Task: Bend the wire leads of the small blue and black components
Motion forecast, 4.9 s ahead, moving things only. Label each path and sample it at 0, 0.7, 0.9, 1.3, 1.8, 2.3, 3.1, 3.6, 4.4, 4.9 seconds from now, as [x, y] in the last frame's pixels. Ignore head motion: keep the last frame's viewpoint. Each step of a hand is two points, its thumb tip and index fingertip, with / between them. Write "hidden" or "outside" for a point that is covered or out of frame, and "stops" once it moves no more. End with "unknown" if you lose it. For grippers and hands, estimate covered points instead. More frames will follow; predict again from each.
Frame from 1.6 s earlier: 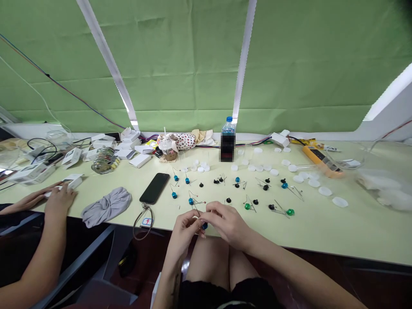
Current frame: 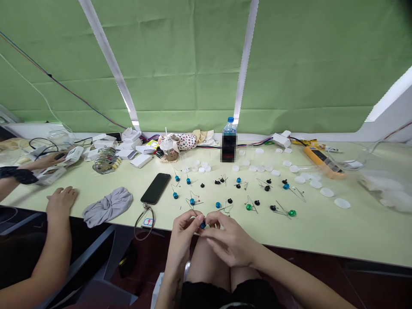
blue component with wire leads: [203, 224] [202, 224] [202, 225] [202, 224] [201, 224] [203, 224] [204, 223] [202, 217] [201, 207] [202, 191]
left hand: [203, 216]/[205, 222] [202, 217]/[204, 223] [204, 219]/[206, 223] [202, 217]/[203, 223] [202, 219]/[204, 223] [204, 218]/[206, 226] [204, 216]/[206, 220] [212, 233]/[221, 230] [207, 204]/[209, 205] [205, 182]/[207, 182]
right hand: [211, 243]/[200, 238] [212, 240]/[207, 244] [214, 224]/[205, 216] [213, 235]/[206, 234] [214, 236]/[205, 230] [205, 239]/[203, 238] [216, 214]/[213, 216] [218, 213]/[219, 230] [223, 176]/[218, 185] [199, 178]/[201, 174]

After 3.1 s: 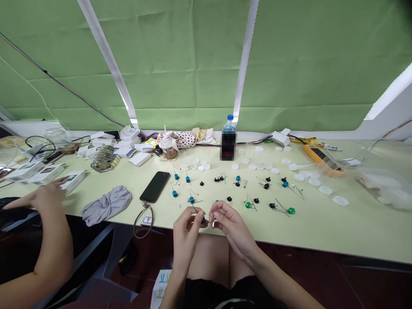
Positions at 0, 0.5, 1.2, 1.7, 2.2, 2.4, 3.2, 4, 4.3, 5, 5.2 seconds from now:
blue component with wire leads: [203, 221] [202, 213] [199, 203] [201, 189] [202, 182] [204, 186] stops
blue component with wire leads: [187, 179] [187, 179] [187, 179] hidden hidden hidden hidden [187, 172] [189, 181] [202, 197] [204, 200]
left hand: [204, 214]/[206, 218] [212, 231]/[221, 228] [207, 201]/[209, 203] [205, 179]/[206, 179] [200, 189]/[207, 189] [197, 186]/[203, 186] unknown
right hand: [215, 212]/[213, 213] [217, 211]/[218, 227] [223, 174]/[218, 183] [199, 176]/[200, 172] [200, 177]/[202, 173] [200, 178]/[202, 173] [195, 178]/[195, 175] [207, 165]/[204, 166] [212, 182]/[209, 188] [221, 198]/[216, 204] [220, 200]/[215, 206]

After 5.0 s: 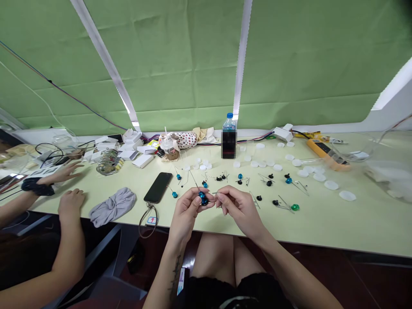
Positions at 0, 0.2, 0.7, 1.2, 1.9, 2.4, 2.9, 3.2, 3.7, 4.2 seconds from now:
blue component with wire leads: [202, 196] [204, 198] [205, 203] [207, 209] hidden hidden hidden hidden hidden [207, 228]
left hand: [203, 196]/[207, 191] [204, 199]/[210, 192] [206, 204]/[212, 195] [207, 209]/[213, 202] [212, 213]/[215, 218] [216, 217]/[220, 225] [207, 212]/[210, 220] [209, 217]/[213, 222] [209, 229]/[221, 222] [208, 233]/[220, 222]
right hand: [219, 196]/[216, 202] [219, 198]/[214, 204] [217, 206]/[210, 209] [218, 211]/[211, 207] [216, 200]/[217, 214] [216, 201]/[216, 201] [211, 229]/[209, 224] [205, 227]/[207, 240] [212, 215]/[216, 228] [214, 216]/[219, 226]

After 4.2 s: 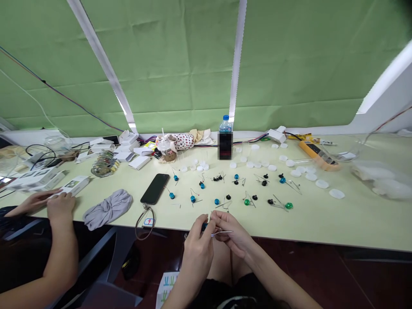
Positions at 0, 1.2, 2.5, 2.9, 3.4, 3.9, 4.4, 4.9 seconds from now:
blue component with wire leads: [204, 226] hidden hidden hidden hidden [200, 216] [203, 216] [204, 214]
left hand: [205, 232]/[217, 220] [205, 219]/[208, 227] [197, 220]/[205, 220] [198, 220]/[204, 222] [196, 219]/[201, 222] [204, 217]/[208, 214] [208, 220]/[208, 205] [209, 219]/[210, 204]
right hand: [211, 215]/[216, 224] [211, 225]/[208, 232] [201, 231]/[195, 234] [209, 227]/[201, 218] [202, 233]/[204, 249] [207, 222]/[206, 229] [212, 216]/[208, 218] [211, 212]/[206, 212]

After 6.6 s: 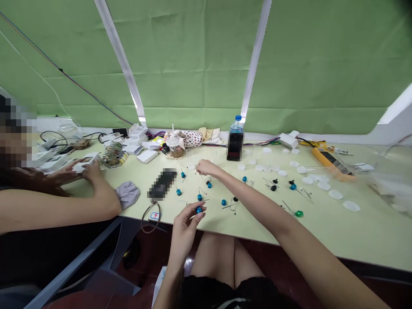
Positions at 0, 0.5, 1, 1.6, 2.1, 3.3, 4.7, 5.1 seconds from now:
blue component with wire leads: [199, 209] [183, 196] [190, 190] [198, 194] [196, 189] [199, 192] stops
black component with wire leads: hidden hidden hidden hidden [201, 186] [211, 188] [215, 189] [216, 190]
left hand: [203, 212]/[206, 204] [187, 199]/[187, 192] [192, 191]/[187, 185] [200, 194]/[196, 189] [198, 191]/[197, 186] [199, 192]/[198, 189] stops
right hand: [195, 169]/[198, 173] [190, 180]/[193, 176] [190, 182]/[195, 189] [199, 191]/[201, 193] [203, 180]/[200, 201] [208, 193]/[206, 194] [213, 185]/[206, 196] [214, 183]/[205, 200]

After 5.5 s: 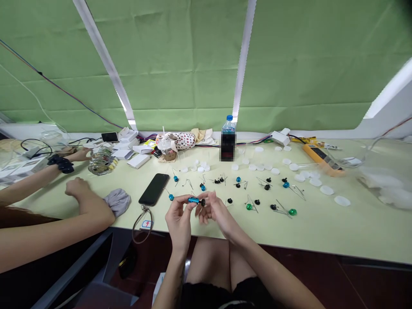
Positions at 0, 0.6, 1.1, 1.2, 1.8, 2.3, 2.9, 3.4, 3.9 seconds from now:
blue component with wire leads: [193, 200] [191, 202] [175, 190] [172, 189] [177, 190] [175, 191] [179, 193] [179, 199] [182, 199]
black component with wire leads: [203, 203] hidden hidden hidden [181, 184] stops
left hand: [193, 201]/[192, 199] [191, 202]/[189, 200] [174, 190]/[174, 188] [173, 190]/[173, 187] [178, 190]/[179, 184] [174, 190]/[176, 188] [180, 192]/[180, 191] [182, 200]/[181, 196] [182, 200]/[184, 200]
right hand: [206, 196]/[198, 202] [201, 208]/[197, 209] [196, 175]/[191, 176] [190, 175]/[187, 177] [186, 181]/[186, 181] [188, 179]/[188, 181] [190, 180]/[191, 182] [190, 190]/[190, 194] [193, 201]/[187, 197]

